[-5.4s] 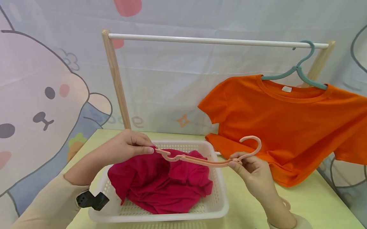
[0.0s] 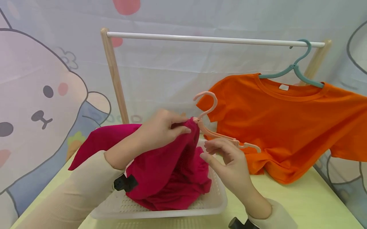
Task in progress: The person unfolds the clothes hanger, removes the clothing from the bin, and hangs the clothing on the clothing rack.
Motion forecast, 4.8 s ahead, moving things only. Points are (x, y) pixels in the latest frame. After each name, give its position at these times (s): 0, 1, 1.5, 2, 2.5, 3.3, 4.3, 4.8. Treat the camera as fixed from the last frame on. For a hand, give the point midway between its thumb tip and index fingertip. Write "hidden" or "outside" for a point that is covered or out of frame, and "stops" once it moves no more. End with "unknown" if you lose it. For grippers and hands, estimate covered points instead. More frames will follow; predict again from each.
peach plastic folding hanger: (197, 120) (187, 98) (168, 99) (154, 112) (146, 126) (144, 132) (169, 136) (178, 139)
magenta T-shirt: (165, 165) (166, 155) (163, 155) (160, 160) (160, 166) (159, 169) (167, 173) (169, 175)
left hand: (190, 130) (182, 110) (165, 111) (152, 122) (144, 134) (141, 138) (164, 141) (173, 144)
right hand: (201, 149) (205, 148) (209, 156) (220, 153) (229, 152) (233, 150) (205, 144) (202, 145)

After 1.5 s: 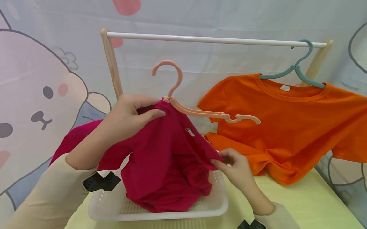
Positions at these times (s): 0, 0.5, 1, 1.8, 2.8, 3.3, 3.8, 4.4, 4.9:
peach plastic folding hanger: (169, 100) (154, 113) (147, 127) (144, 133) (169, 137) (178, 140) (180, 143) (180, 145) (180, 148)
magenta T-shirt: (163, 156) (160, 161) (160, 167) (159, 170) (167, 175) (170, 176) stops
left hand: (166, 112) (153, 123) (144, 135) (142, 139) (164, 142) (173, 145) (174, 147) (173, 149) (174, 151)
right hand: (210, 157) (221, 154) (230, 153) (234, 151) (206, 145) (203, 146) (198, 150) (199, 154) (199, 155)

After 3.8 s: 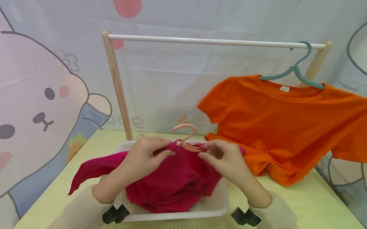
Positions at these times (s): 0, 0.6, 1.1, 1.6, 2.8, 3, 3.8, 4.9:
peach plastic folding hanger: (181, 143) (181, 146) (181, 148) (180, 146) (197, 131) (200, 131) (203, 132) (210, 131)
left hand: (175, 147) (174, 149) (175, 152) (174, 151) (151, 150) (143, 148) (130, 148) (115, 145)
right hand: (199, 151) (200, 155) (200, 155) (198, 157) (217, 144) (219, 145) (221, 147) (225, 147)

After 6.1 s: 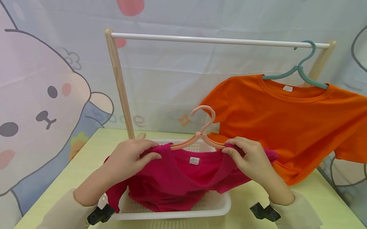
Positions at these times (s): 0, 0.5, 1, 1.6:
peach plastic folding hanger: (200, 134) (201, 134) (198, 130) (201, 124)
left hand: (162, 151) (155, 152) (152, 150) (140, 147)
right hand: (220, 147) (221, 148) (227, 148) (234, 145)

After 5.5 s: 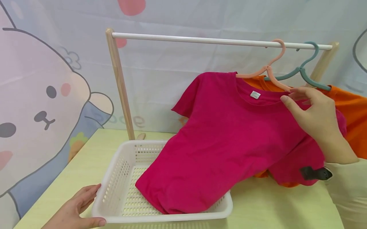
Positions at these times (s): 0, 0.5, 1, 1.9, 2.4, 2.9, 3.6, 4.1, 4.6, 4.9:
magenta T-shirt: (235, 137) (235, 137) (235, 137) (235, 137) (236, 136) (237, 135) (243, 132) (246, 131) stops
right hand: (278, 96) (239, 130) (204, 169) (207, 180) (209, 173) (210, 163) (235, 123) (248, 123) (248, 138) (248, 133)

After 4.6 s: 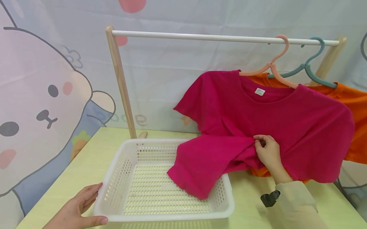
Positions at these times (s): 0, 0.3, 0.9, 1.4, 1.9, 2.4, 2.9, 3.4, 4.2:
magenta T-shirt: (248, 131) (248, 131) (248, 131) (248, 131) (248, 131) (248, 131) (250, 130) (258, 124) (269, 122)
right hand: (250, 137) (250, 132) (220, 142) (211, 153) (209, 157) (212, 154) (216, 149) (231, 132) (250, 131)

